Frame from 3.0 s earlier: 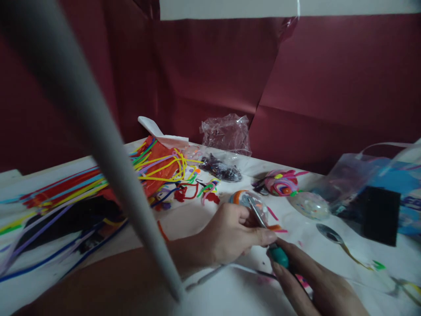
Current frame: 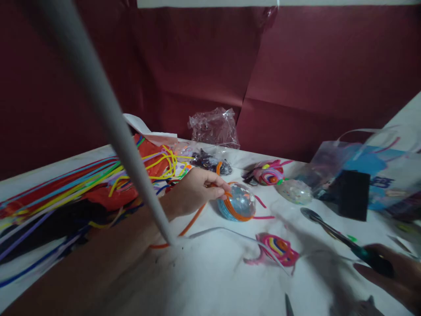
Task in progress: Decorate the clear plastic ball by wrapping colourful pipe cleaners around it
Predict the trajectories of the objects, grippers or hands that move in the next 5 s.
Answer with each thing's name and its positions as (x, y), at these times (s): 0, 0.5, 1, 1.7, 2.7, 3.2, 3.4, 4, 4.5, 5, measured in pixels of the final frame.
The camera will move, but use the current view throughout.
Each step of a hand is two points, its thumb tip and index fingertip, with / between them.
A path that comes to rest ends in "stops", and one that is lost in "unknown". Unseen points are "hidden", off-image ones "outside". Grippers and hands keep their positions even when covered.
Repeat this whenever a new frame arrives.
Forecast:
clear plastic ball wrapped in blue and orange pipe cleaners: (237, 203) (237, 203) (237, 203) (238, 204) (243, 232) stops
long orange pipe cleaner: (189, 226) (197, 248) (212, 253) (199, 211) stops
left hand: (223, 191)/(230, 192) (233, 200)/(230, 199) (248, 213)/(240, 218) (253, 193)/(240, 187) (248, 221)/(248, 210) (244, 221)/(244, 207) (247, 224)/(244, 207) (247, 226)/(243, 208) stops

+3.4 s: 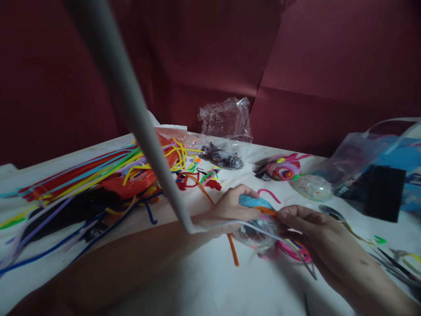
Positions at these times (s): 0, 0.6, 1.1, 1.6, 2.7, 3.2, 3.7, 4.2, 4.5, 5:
right hand: (276, 212)/(277, 221) (269, 214)/(275, 222) (270, 217)/(274, 223) (269, 214)/(275, 226) (275, 219)/(272, 225) (269, 214)/(274, 225) (267, 215)/(262, 207) (269, 217)/(266, 207) (266, 213)/(262, 204) (269, 218)/(264, 207)

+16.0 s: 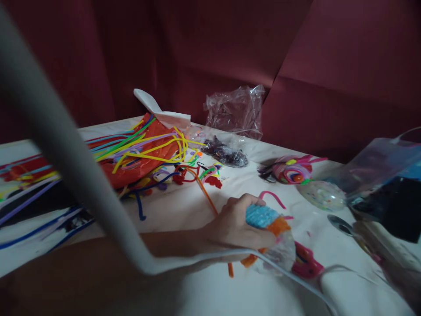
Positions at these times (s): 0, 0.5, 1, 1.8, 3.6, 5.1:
clear plastic ball wrapped in blue and orange pipe cleaners: (271, 234) (274, 240) (277, 244) (279, 244) (271, 241) (268, 245)
left hand: (278, 245)/(265, 211) (279, 253)/(269, 212) (283, 266)/(274, 217) (288, 271)/(274, 216) (270, 235)/(255, 209) (270, 248)/(258, 213)

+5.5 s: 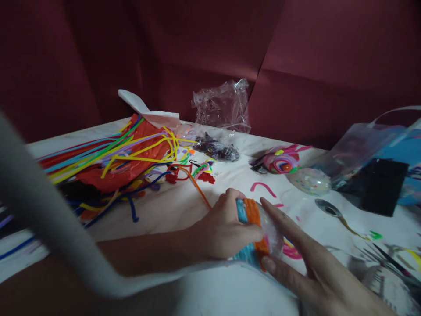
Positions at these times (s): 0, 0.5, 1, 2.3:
clear plastic ball wrapped in blue and orange pipe cleaners: (259, 233) (259, 234) (257, 233) (250, 231)
left hand: (262, 233)/(249, 204) (264, 240)/(250, 202) (266, 235)/(252, 204) (262, 217)/(250, 200)
right hand: (264, 251)/(267, 204) (264, 245)/(263, 205) (270, 234)/(262, 204) (261, 232)/(256, 200)

